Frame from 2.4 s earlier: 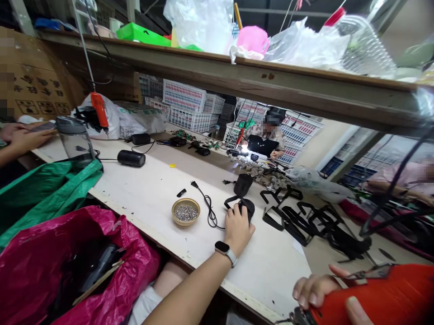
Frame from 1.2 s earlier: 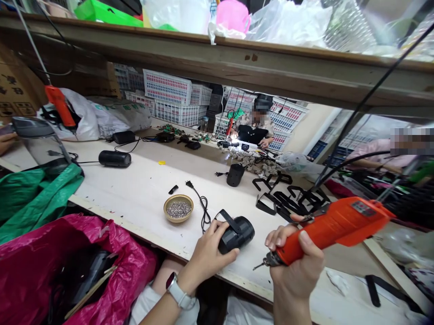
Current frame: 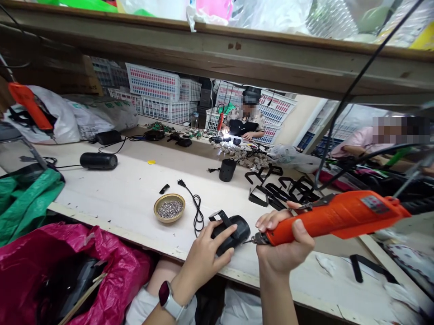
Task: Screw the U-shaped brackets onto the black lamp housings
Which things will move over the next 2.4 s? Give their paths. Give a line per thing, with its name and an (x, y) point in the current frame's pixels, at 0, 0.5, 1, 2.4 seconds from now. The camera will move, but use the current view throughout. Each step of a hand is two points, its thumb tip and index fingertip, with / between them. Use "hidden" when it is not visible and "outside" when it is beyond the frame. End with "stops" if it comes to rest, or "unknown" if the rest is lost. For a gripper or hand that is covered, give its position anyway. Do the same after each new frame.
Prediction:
orange electric screwdriver: (329, 219) (333, 229) (320, 223) (281, 188)
right hand: (296, 220)/(289, 205) (287, 224)/(287, 208) (279, 223)/(280, 206) (251, 198)/(253, 193)

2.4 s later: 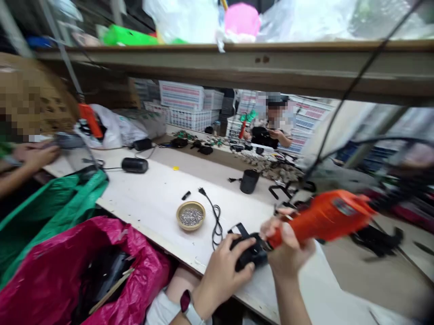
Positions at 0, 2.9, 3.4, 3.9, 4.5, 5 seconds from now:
black lamp housing with bracket: (250, 252) (66, 292) (75, 287) hidden hidden hidden
orange electric screwdriver: (322, 219) (348, 205) stops
black U-shaped bracket: hidden hidden hidden hidden (357, 225) (367, 233)
left hand: (250, 266)/(254, 239) (35, 301)/(19, 283) (64, 294)/(44, 284) (214, 276)/(218, 262) (254, 188)/(247, 179) (243, 181)/(245, 187)

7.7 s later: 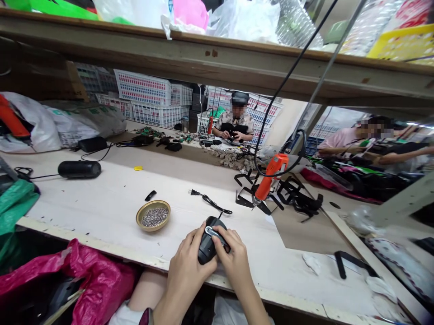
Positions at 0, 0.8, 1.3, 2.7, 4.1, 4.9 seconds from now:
orange electric screwdriver: (270, 177) (270, 177) (270, 177) (261, 172) (247, 189) (229, 179)
left hand: (209, 253)/(205, 223) (208, 253)/(202, 226) (163, 214)/(164, 216) (204, 238)/(210, 235) (215, 251)/(201, 218) (213, 258)/(208, 224)
right hand: (216, 236)/(211, 228) (218, 234)/(214, 226) (219, 236)/(214, 229) (273, 176)/(260, 177) (244, 200)/(245, 194) (232, 188)/(234, 186)

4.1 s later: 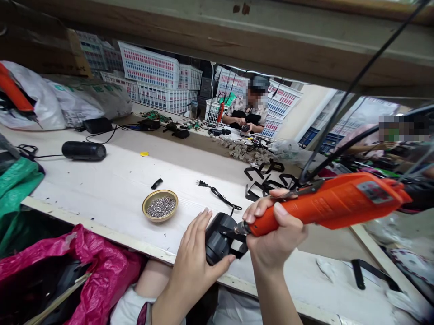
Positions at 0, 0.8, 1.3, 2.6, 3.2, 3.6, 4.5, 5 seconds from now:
orange electric screwdriver: (325, 206) (286, 185) (291, 186) (317, 198) (332, 215) (328, 219) (316, 237) (364, 249)
left hand: (226, 250)/(213, 215) (222, 256)/(218, 220) (222, 256)/(221, 221) (209, 243)/(203, 214) (163, 205)/(165, 210) (170, 209)/(173, 205) (209, 265)/(212, 267) (219, 259)/(222, 236)
right hand: (274, 204)/(274, 196) (256, 187)/(257, 184) (260, 189)/(260, 184) (277, 201)/(277, 193) (289, 216)/(287, 205) (291, 220)/(286, 209) (271, 242)/(263, 226) (342, 239)/(334, 222)

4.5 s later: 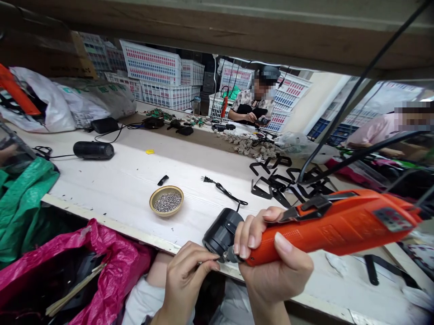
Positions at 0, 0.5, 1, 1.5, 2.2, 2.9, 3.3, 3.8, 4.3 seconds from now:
orange electric screwdriver: (325, 228) (378, 243) (386, 240) (372, 222) (332, 207) (322, 207) (283, 185) (270, 178) (261, 165)
black U-shaped bracket: (239, 241) (239, 240) (216, 220) (217, 221) (217, 220) (217, 221) (215, 219) (219, 217) (215, 214)
left hand: (216, 258)/(218, 259) (225, 252)/(228, 230) (219, 239)/(214, 222) (220, 244)/(226, 222) (220, 243)/(225, 221) (219, 242)/(225, 222) (221, 242)/(214, 220) (207, 238)/(209, 219) (219, 230)/(221, 217)
right hand: (277, 235)/(269, 219) (354, 232)/(345, 215) (345, 230)/(334, 214) (307, 216)/(305, 206) (279, 204)/(280, 197) (272, 202)/(274, 196) (251, 191)/(248, 186) (239, 193)/(238, 187) (234, 183)/(232, 179)

